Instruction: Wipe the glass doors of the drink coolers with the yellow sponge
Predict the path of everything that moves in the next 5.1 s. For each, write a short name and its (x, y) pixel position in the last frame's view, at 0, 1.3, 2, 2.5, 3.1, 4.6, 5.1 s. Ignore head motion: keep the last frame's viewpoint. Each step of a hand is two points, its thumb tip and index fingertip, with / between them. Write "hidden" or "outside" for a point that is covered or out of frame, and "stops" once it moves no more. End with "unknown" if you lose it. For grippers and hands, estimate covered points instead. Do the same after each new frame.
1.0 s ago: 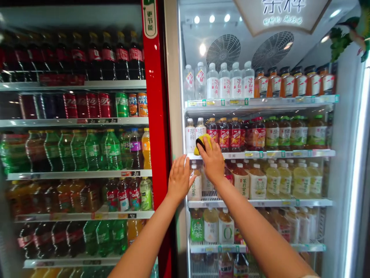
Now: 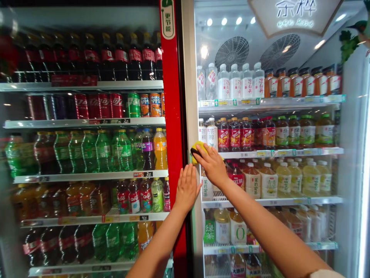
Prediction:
yellow sponge with black strap: (198, 152) (197, 172) (223, 171) (242, 173) (255, 178) (301, 173) (314, 174)
left hand: (200, 182)/(195, 166) (198, 194)/(192, 177) (206, 195)/(200, 178) (215, 192)/(212, 174) (230, 192)/(227, 171) (276, 187)/(276, 169) (285, 186)/(288, 167)
right hand: (203, 161)/(194, 154) (201, 181)/(192, 178) (222, 184)/(214, 170) (241, 187)/(237, 168) (255, 192)/(251, 171) (301, 186)/(299, 167) (312, 188)/(311, 168)

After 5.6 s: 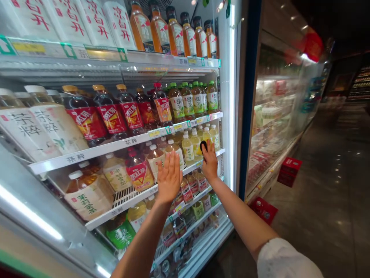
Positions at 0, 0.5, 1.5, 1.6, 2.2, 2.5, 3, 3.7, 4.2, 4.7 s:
yellow sponge with black strap: (205, 147) (213, 143) (220, 141) (215, 140) (222, 130) (229, 134) (229, 129) (235, 119) (234, 131) (229, 135)
left hand: (181, 171)/(178, 155) (194, 164)/(197, 149) (202, 156)/(203, 140) (203, 155)/(204, 139) (210, 151)/(210, 135) (213, 150)/(216, 135) (219, 148)/(223, 133) (224, 147)/(229, 133) (224, 154)/(227, 141) (220, 159)/(223, 145)
right hand: (207, 157)/(202, 141) (215, 153)/(210, 139) (223, 149)/(217, 137) (221, 148)/(214, 137) (227, 139)/(221, 129) (232, 142)/(228, 130) (232, 135)/(227, 125) (237, 130)/(234, 118) (236, 140)/(232, 130) (233, 144)/(228, 136)

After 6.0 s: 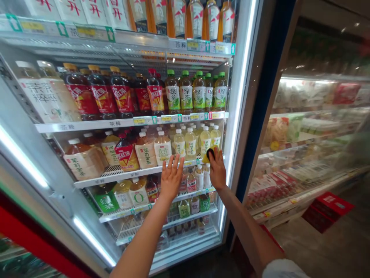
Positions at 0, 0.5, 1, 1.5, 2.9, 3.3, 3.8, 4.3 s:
yellow sponge with black strap: (211, 154) (198, 161) (186, 165) (176, 169) (127, 186) (112, 181) (107, 189) (95, 193)
left hand: (183, 174)/(183, 158) (170, 180)/(170, 163) (158, 183)/(158, 167) (143, 187)/(142, 171) (95, 202)/(96, 185) (85, 204)/(84, 188) (66, 217)/(73, 197) (57, 225)/(63, 206)
right hand: (214, 166)/(208, 152) (203, 171)/(194, 158) (191, 176)/(182, 162) (180, 181)/(169, 166) (139, 198)/(119, 183) (121, 195)/(103, 181) (115, 203)/(97, 190) (102, 208)/(86, 193)

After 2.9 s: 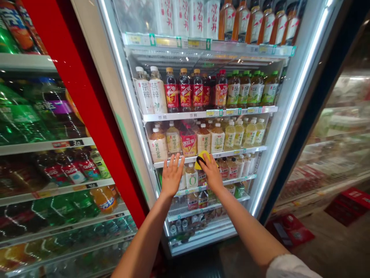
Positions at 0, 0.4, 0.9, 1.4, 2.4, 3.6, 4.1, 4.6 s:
yellow sponge with black strap: (202, 161) (191, 156) (186, 162) (178, 165) (161, 177) (149, 187) (149, 186) (148, 180)
left hand: (179, 171)/(184, 157) (173, 172)/(178, 158) (162, 180)/(169, 165) (156, 186)/(162, 172) (144, 198)/(148, 182) (145, 208)/(144, 192) (151, 216)/(146, 201) (150, 218)/(144, 204)
right hand: (210, 170)/(198, 157) (197, 167)/(186, 155) (193, 174)/(181, 162) (184, 177)/(173, 164) (166, 186)/(155, 178) (154, 193)/(145, 192) (154, 193)/(146, 191) (154, 189)/(145, 187)

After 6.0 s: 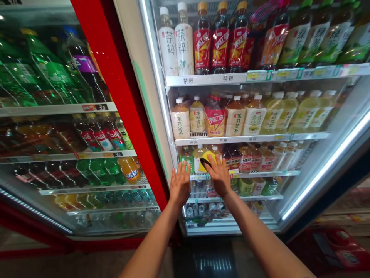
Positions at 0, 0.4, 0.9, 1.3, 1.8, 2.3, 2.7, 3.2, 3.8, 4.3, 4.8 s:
yellow sponge with black strap: (207, 161) (213, 157) (234, 155) (240, 158) (250, 157) (256, 157) (271, 161) (283, 162) (289, 160) (307, 155) (312, 154)
left hand: (185, 181)/(189, 164) (191, 179)/(197, 164) (201, 177)/(209, 160) (212, 176)/(224, 163) (225, 174)/(241, 164) (229, 172)/(243, 162) (234, 171)/(247, 162) (246, 172)/(260, 160) (257, 175)/(271, 161) (263, 175)/(275, 161) (273, 174)/(291, 164)
right hand: (210, 171)/(202, 164) (217, 168)/(209, 158) (234, 168)/(231, 155) (244, 170)/(239, 156) (254, 169)/(249, 154) (258, 168)/(254, 153) (268, 170)/(270, 156) (281, 171)/(283, 156) (292, 169)/(291, 154) (309, 166)/(314, 150) (315, 162)/(312, 150)

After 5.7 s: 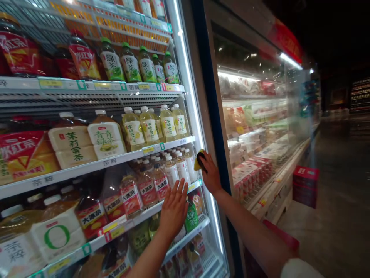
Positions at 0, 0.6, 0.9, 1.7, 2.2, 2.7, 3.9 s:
yellow sponge with black strap: (201, 160) (209, 152) (215, 174) (199, 183) (186, 187) (164, 191) (126, 224)
left hand: (187, 200)/(188, 183) (193, 199)/(193, 182) (193, 204)/(193, 188) (183, 213)/(184, 195) (166, 231)/(166, 209) (141, 248)/(139, 222) (103, 265)/(87, 238)
right hand: (206, 169)/(198, 157) (213, 162)/(206, 152) (220, 178)/(213, 169) (206, 190)/(197, 182) (195, 196)/(184, 188) (175, 202)/(162, 193) (141, 227)/(119, 226)

